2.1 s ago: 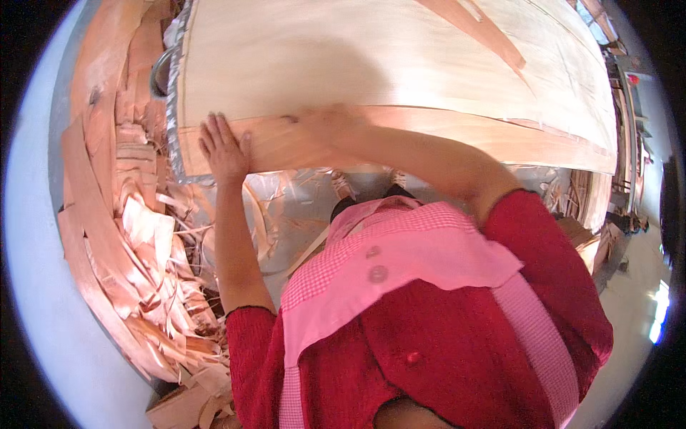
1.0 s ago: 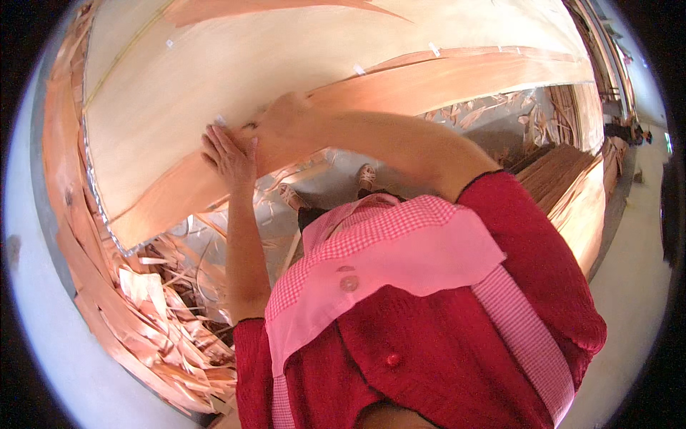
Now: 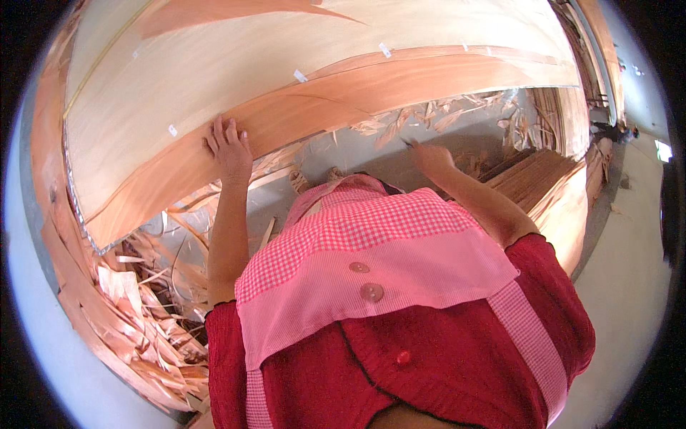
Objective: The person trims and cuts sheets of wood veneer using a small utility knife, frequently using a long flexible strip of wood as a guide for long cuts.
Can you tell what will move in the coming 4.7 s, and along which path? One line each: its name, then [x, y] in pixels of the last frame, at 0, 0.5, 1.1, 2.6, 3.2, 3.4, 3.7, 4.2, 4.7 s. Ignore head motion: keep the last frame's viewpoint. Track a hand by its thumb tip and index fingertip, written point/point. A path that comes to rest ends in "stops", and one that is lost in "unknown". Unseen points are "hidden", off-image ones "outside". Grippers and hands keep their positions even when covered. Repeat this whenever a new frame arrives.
small black utility knife: [408, 143] [369, 82] outside [301, 87] [351, 108] [346, 109] [379, 101] [208, 178] [192, 179]
long straight reddish veneer strip: [343, 94] [343, 94] [343, 94] [343, 94] [343, 94] [343, 94] [343, 94] [237, 140] [233, 144]
long veneer offcut with a thin tail: hidden [457, 65] [377, 47] [363, 43] stops
white tape strip: hidden hidden outside [287, 100] [332, 106] [328, 113] [373, 116] [217, 179] [204, 180]
left hand: [244, 135]/[232, 121] [240, 142]/[228, 130] [232, 151]/[221, 137] [248, 127]/[251, 108] [289, 108]/[301, 91] [315, 118]/[324, 104] [270, 142]/[285, 124] [167, 205]/[156, 179] [167, 204]/[157, 182]
right hand: [412, 150]/[402, 129] [367, 84]/[363, 75] outside [289, 107]/[289, 110] [333, 109]/[333, 115] [333, 110]/[333, 117] [367, 114]/[369, 114] [201, 190]/[204, 192] [184, 190]/[188, 193]

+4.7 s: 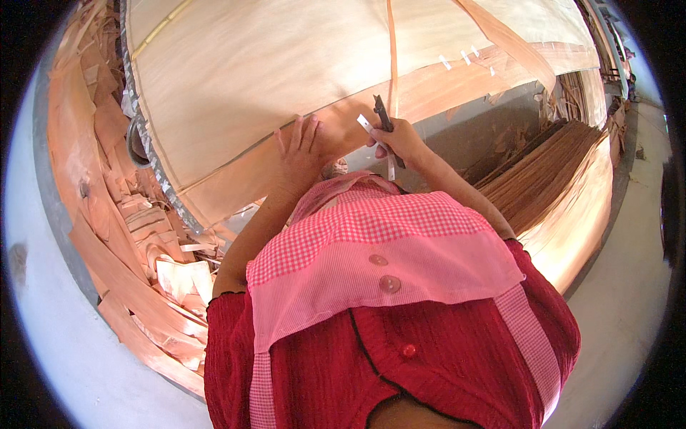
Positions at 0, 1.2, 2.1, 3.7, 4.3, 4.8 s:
small black utility knife: [385, 120] [263, 174] [221, 163] [393, 131] [414, 58] [404, 66]
long straight reddish veneer strip: [434, 91] [353, 123] [424, 104] stops
long veneer offcut with a thin tail: [498, 34] [498, 34] [498, 34] [498, 34] [498, 34] [499, 59]
white tape strip: [369, 129] [262, 175] hidden hidden hidden hidden
left hand: [327, 153]/[319, 125] [197, 191]/[193, 181] [195, 197]/[194, 185] [239, 174]/[243, 151] [368, 53]/[370, 50] [381, 1]/outside
right hand: [373, 131]/[372, 136] [253, 191]/[256, 191] [209, 177]/[212, 184] [373, 126]/[373, 127] [404, 71]/[403, 74] [407, 73]/[404, 74]

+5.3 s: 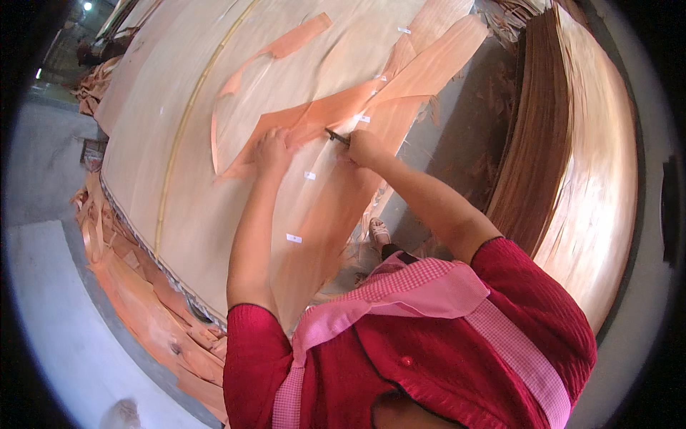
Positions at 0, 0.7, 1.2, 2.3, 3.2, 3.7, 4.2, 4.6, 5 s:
small black utility knife: [338, 137] [349, 170] [250, 265] [182, 222] [144, 240] [145, 196] [172, 222] [152, 243] [194, 292]
long thin bamboo pole: [196, 91] [196, 91] [196, 91] [196, 91] [196, 91] [196, 91] [153, 218] [190, 249] [268, 266]
large pale veneer sheet: [209, 91] [209, 91] [209, 91] [209, 91] [215, 120] [275, 113] [259, 122] [261, 109] [289, 114]
long straight reddish veneer strip: [370, 161] [370, 161] [370, 161] [370, 161] [370, 161] [370, 161] [370, 161] [370, 161] [373, 198]
reddish veneer offcut with a hole: [284, 123] [221, 399] outside hidden hidden hidden hidden hidden hidden
long veneer offcut with a thin tail: [402, 91] [199, 352] [231, 395] hidden hidden hidden hidden hidden hidden
left hand: [299, 145]/[285, 128] outside outside [111, 203]/[103, 195] [103, 169]/[104, 167] [131, 230]/[122, 218] [141, 240]/[140, 240] [150, 273]/[147, 262] [171, 278]/[181, 278]
right hand: [341, 156]/[352, 155] [346, 185]/[351, 184] [250, 276]/[257, 267] [177, 230]/[190, 217] [139, 243]/[145, 243] [140, 192]/[144, 196] [167, 228]/[178, 231] [145, 236]/[150, 234] [181, 283]/[185, 281]

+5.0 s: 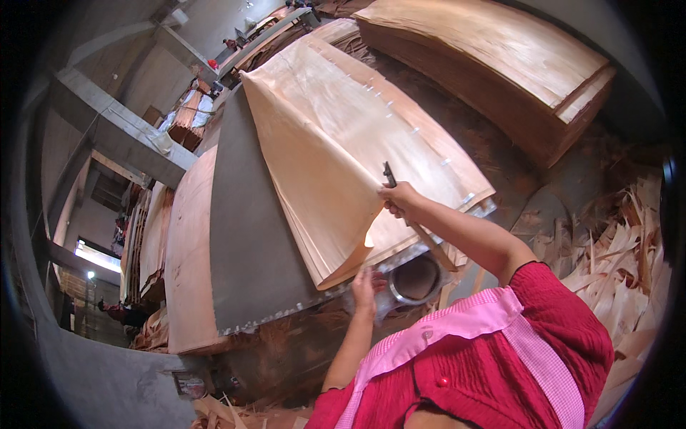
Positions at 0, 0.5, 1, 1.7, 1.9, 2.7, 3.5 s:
small black utility knife: [392, 182] [572, 116] [609, 72] [601, 50] [600, 59] [600, 75] [597, 72]
long thin bamboo pole: [429, 242] [578, 184] [621, 131] [615, 98] hidden hidden hidden
large pale veneer sheet: [343, 156] [430, 113] [512, 60] [530, 42] [532, 43] [536, 47] [558, 74]
long straight reddish veneer strip: [413, 113] [434, 88] [455, 65] hidden hidden [488, 29] [512, 48]
left hand: [367, 267]/[376, 267] [456, 243]/[480, 235] [497, 162]/[487, 154] [539, 97]/[534, 103] [543, 102]/[539, 106] [548, 105]/[545, 111] [547, 124]/[549, 127]
right hand: [378, 191]/[380, 194] [564, 112]/[565, 117] [604, 73]/[606, 77] [600, 55]/[600, 56] [599, 62]/[599, 63] [597, 76]/[598, 77] [596, 73]/[594, 71]

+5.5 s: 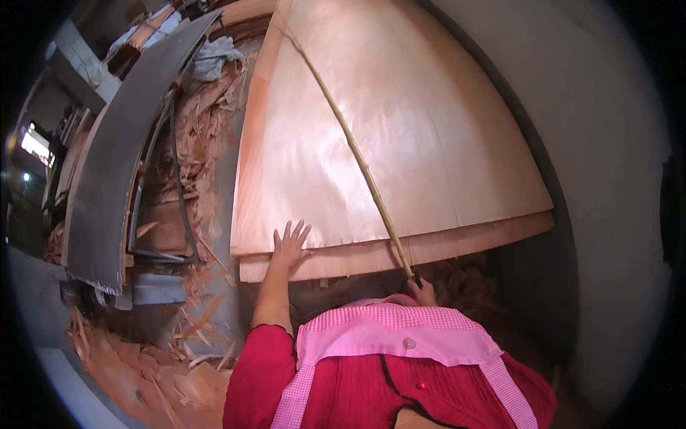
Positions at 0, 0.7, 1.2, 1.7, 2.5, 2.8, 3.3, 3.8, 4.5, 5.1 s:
small black utility knife: [417, 281] [435, 264] [381, 251] [169, 233] [96, 252] [88, 260] [73, 257] [69, 253] [65, 247] [75, 262]
long thin bamboo pole: [359, 159] [364, 164] [303, 136] [161, 162] [98, 205] [85, 212] [79, 229] [68, 222] [67, 226] [68, 233]
large pale veneer sheet: [381, 139] [365, 157] [352, 108] [352, 108] [352, 108] [352, 108] [352, 108] [352, 108] hidden hidden
long straight reddish veneer strip: [255, 129] [247, 168] [237, 148] [237, 148] hidden hidden hidden hidden hidden hidden
left hand: [312, 254]/[309, 226] [260, 242]/[264, 245] [258, 251]/[258, 252] [172, 373]/[172, 369] [165, 385]/[167, 385] [144, 391]/[146, 391] [107, 342]/[109, 343] [86, 318]/[88, 319] [67, 287]/[67, 285] [67, 265]/[67, 264]
right hand: [412, 280]/[412, 283] [424, 268]/[426, 271] [370, 257]/[369, 256] [164, 237]/[170, 242] [95, 255]/[97, 257] [87, 263]/[90, 265] [73, 259]/[75, 262] [69, 255]/[70, 258] [65, 248]/[66, 250] [75, 263]/[77, 264]

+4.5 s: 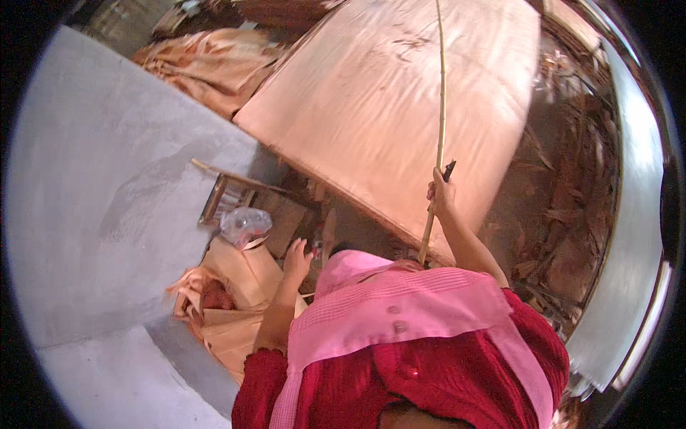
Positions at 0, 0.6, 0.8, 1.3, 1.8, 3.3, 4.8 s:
small black utility knife: [448, 172] [368, 183] [365, 192] [319, 109] [422, 138] [448, 191] [603, 388]
long thin bamboo pole: [443, 97] [368, 87] [357, 79] [357, 79] [339, 199] [416, 236] [556, 391]
large pinkish veneer sheet: [413, 102] [413, 102] [349, 106] [333, 78] [395, 90] [463, 86] [647, 285]
left hand: [311, 255]/[304, 241] [245, 129]/[242, 127] [239, 126]/[239, 125] [290, 115]/[289, 114] [341, 214]/[332, 215] [436, 219]/[440, 214] [655, 288]/[660, 265]
right hand: [437, 167]/[435, 177] [359, 181]/[361, 188] [354, 192]/[365, 193] [311, 104]/[315, 116] [415, 140]/[415, 146] [440, 198]/[445, 195] [602, 384]/[597, 388]

